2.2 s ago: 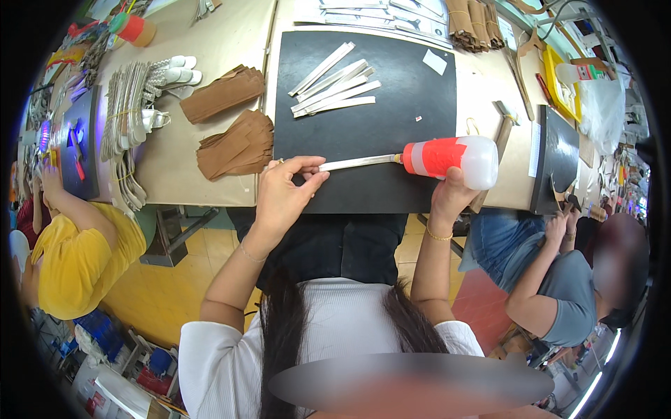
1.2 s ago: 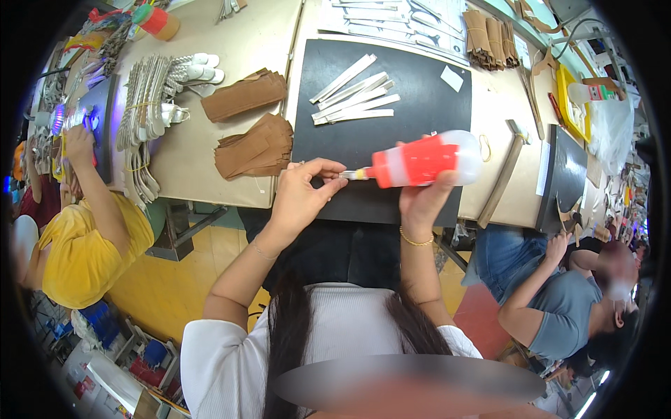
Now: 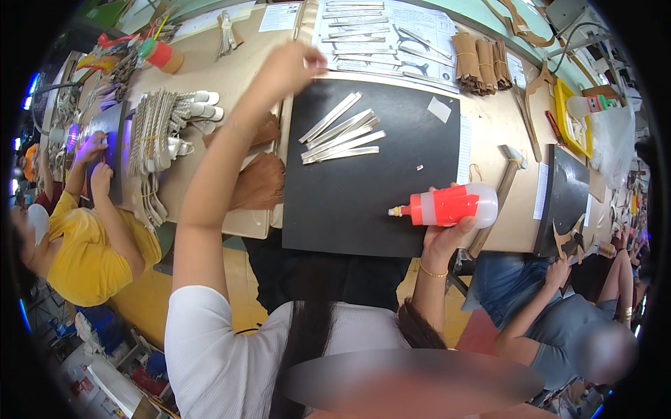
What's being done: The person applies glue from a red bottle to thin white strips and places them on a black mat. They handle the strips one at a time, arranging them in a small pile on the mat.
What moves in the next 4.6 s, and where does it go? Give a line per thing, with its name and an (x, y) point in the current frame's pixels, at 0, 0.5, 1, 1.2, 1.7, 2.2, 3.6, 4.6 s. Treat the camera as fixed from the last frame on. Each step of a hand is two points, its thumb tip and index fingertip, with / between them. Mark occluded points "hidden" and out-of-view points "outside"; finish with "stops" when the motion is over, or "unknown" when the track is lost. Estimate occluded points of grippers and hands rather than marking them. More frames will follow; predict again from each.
red glue bottle: (451, 206) (458, 204) (450, 198) (441, 192) (414, 191) (375, 193) (448, 201) (456, 205)
thin white strip: (334, 117) (351, 118) (355, 198) (356, 198) (353, 199) (331, 203) (359, 74) hidden
thin white strip: (327, 117) (327, 117) (327, 117) (327, 117) (327, 117) (327, 117) (327, 117) (363, 203)
left hand: (323, 72)/(318, 63) (318, 141)/(312, 140) (325, 207)/(324, 198) (324, 206)/(324, 199) (328, 209)/(327, 200) (329, 210)/(325, 197) (317, 114)/(311, 97) (330, 210)/(331, 201)
right hand: (475, 221)/(463, 184) (487, 218)/(473, 183) (460, 211)/(472, 180) (444, 203)/(460, 176) (417, 201)/(432, 175) (374, 202)/(389, 173) (473, 216)/(462, 180) (469, 218)/(478, 190)

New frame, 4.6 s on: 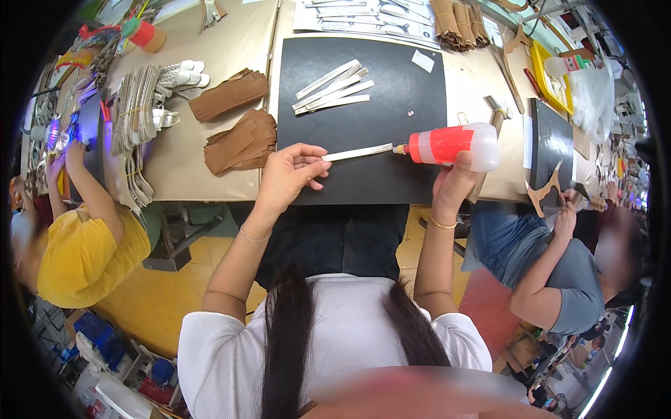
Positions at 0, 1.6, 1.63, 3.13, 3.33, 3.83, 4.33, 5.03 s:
red glue bottle: (451, 146) (449, 137) (451, 136) (457, 147) (457, 152) (443, 138) (418, 138) (384, 133)
thin white strip: (358, 152) (356, 115) (359, 94) (341, 32) hidden hidden hidden hidden
thin white strip: (327, 79) (327, 79) (327, 79) (349, 116) (361, 149) (358, 152) (353, 152) (331, 157)
left hand: (325, 162)/(325, 154) (317, 124)/(318, 112) (318, 104)/(318, 93) (323, 126)/(317, 124) (331, 165)/(328, 159) (326, 165)/(325, 157) (325, 164)/(325, 156) (326, 162)/(322, 147)
right hand: (467, 153)/(470, 132) (480, 142)/(459, 118) (481, 143)/(460, 120) (488, 154)/(467, 131) (483, 159)/(470, 136) (449, 140)/(455, 125) (420, 142)/(432, 124) (402, 138)/(403, 113)

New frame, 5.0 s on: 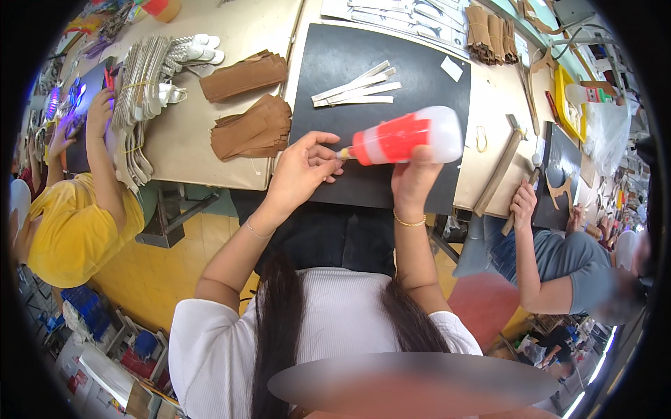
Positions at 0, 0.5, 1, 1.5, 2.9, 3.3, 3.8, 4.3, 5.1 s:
red glue bottle: (405, 139) (466, 157) (464, 156) (461, 157) (469, 160) (460, 157) (425, 149) (400, 143) (463, 159)
thin white strip: (345, 154) (378, 30) (370, 26) hidden hidden hidden hidden hidden hidden
thin white strip: (362, 101) (362, 101) (362, 101) (361, 99) (379, 154) (375, 155) (363, 157) (343, 159) (353, 3)
left hand: (339, 159)/(336, 143) (341, 21)/(340, 17) (330, 71)/(322, 57) (322, 104)/(313, 97) (342, 158)/(343, 150) (342, 159)/(343, 152) (343, 163)/(340, 145) (343, 164)/(340, 144) outside
right hand: (424, 149)/(425, 120) (496, 170)/(480, 141) (492, 169)/(476, 139) (491, 170)/(474, 141) (475, 166)/(485, 149) (465, 161)/(479, 145) (431, 156)/(439, 135) (415, 152)/(418, 126) (492, 172)/(477, 143)

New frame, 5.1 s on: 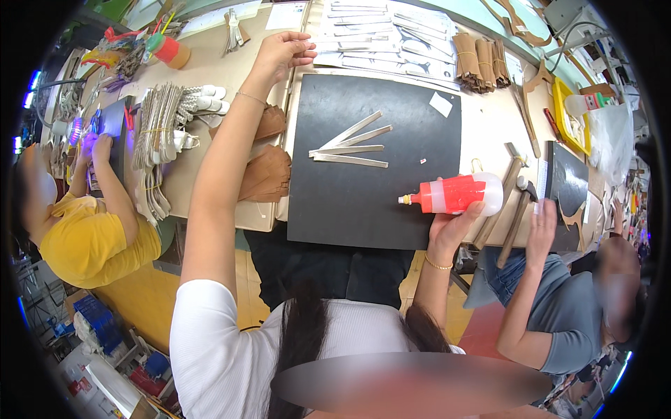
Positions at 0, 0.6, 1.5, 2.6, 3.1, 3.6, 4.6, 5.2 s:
red glue bottle: (457, 195) (457, 195) (465, 197) (439, 181) (413, 184) (383, 187) (460, 192) (456, 192)
thin white strip: (351, 160) (351, 160) (367, 193) (359, 196) (352, 198) (332, 204) (338, 54) hidden
left hand: (308, 40)/(308, 37) (319, 117)/(317, 104) (346, 205)/(341, 199) (331, 209)/(331, 199) (331, 207)/(330, 196) (332, 209)/(331, 196) (301, 50)/(303, 47) (316, 89)/(310, 76)
right hand: (484, 206)/(472, 177) (483, 205)/(471, 175) (489, 208)/(479, 180) (442, 185)/(451, 168) (410, 192)/(426, 170) (388, 197)/(398, 168) (486, 203)/(474, 174) (481, 203)/(471, 173)

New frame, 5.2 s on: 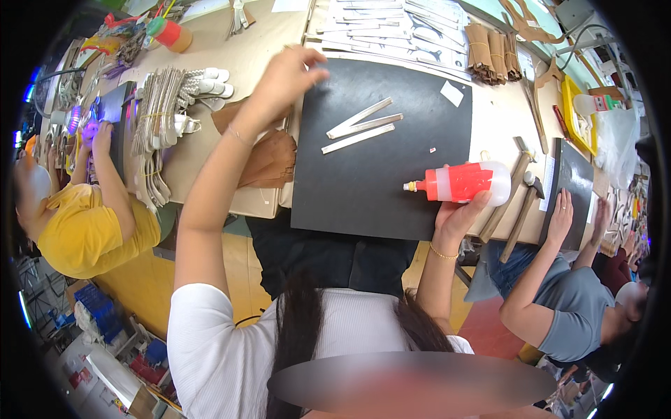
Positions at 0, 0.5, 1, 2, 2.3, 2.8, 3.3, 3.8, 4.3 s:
red glue bottle: (464, 183) (464, 181) (484, 185) (434, 167) (407, 168) (448, 162) (467, 179) stops
thin white strip: (361, 115) (370, 118) (381, 176) (362, 181) (350, 184) (363, 178) (350, 51) (333, 48) (333, 50)
left hand: (324, 73)/(318, 60) (339, 131)/(335, 125) (355, 182)/(353, 176) (341, 189)/(340, 180) (342, 191)/(341, 180) (338, 181)/(338, 170) (316, 41)/(318, 38) (302, 51)/(297, 40) (345, 136)/(340, 130)
right hand: (490, 196)/(480, 165) (490, 194)/(479, 163) (514, 199)/(497, 168) (438, 172)/(446, 156) (413, 175)/(419, 155) (480, 173)/(460, 144) (497, 190)/(482, 162) stops

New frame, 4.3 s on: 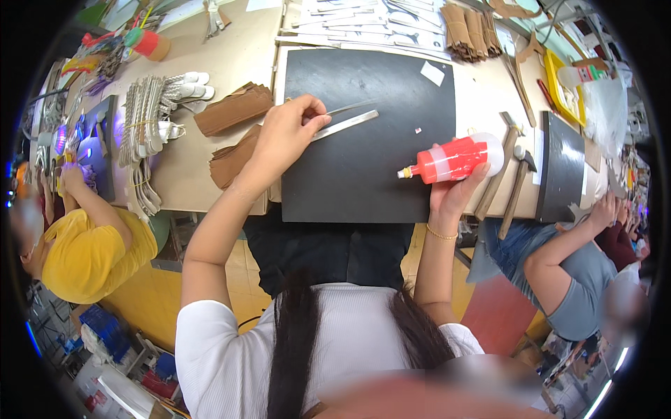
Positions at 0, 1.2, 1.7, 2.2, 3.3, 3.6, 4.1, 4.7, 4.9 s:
red glue bottle: (457, 159) (435, 153) (390, 152) (436, 146) (448, 167) (448, 162) (454, 160) (431, 155) (412, 155)
thin white strip: (349, 107) (357, 166) (337, 171) (355, 169) (325, 59) stops
thin white strip: (345, 125) (345, 125) (345, 125) (345, 125) (345, 125) (349, 134) (359, 170) (354, 169) (350, 171)
left hand: (328, 124)/(323, 119) (328, 172)/(327, 165) (330, 175)/(327, 161) (329, 177)/(328, 168) (305, 94)/(292, 78) (318, 150)/(309, 139) (330, 182)/(327, 172) stops
right hand: (490, 168)/(468, 140) (439, 159)/(452, 139) (393, 160)/(401, 139) (471, 155)/(449, 125) (475, 178)/(461, 144) (478, 173)/(462, 141) (467, 171)/(473, 144) (427, 164)/(445, 140) (408, 164)/(423, 141)

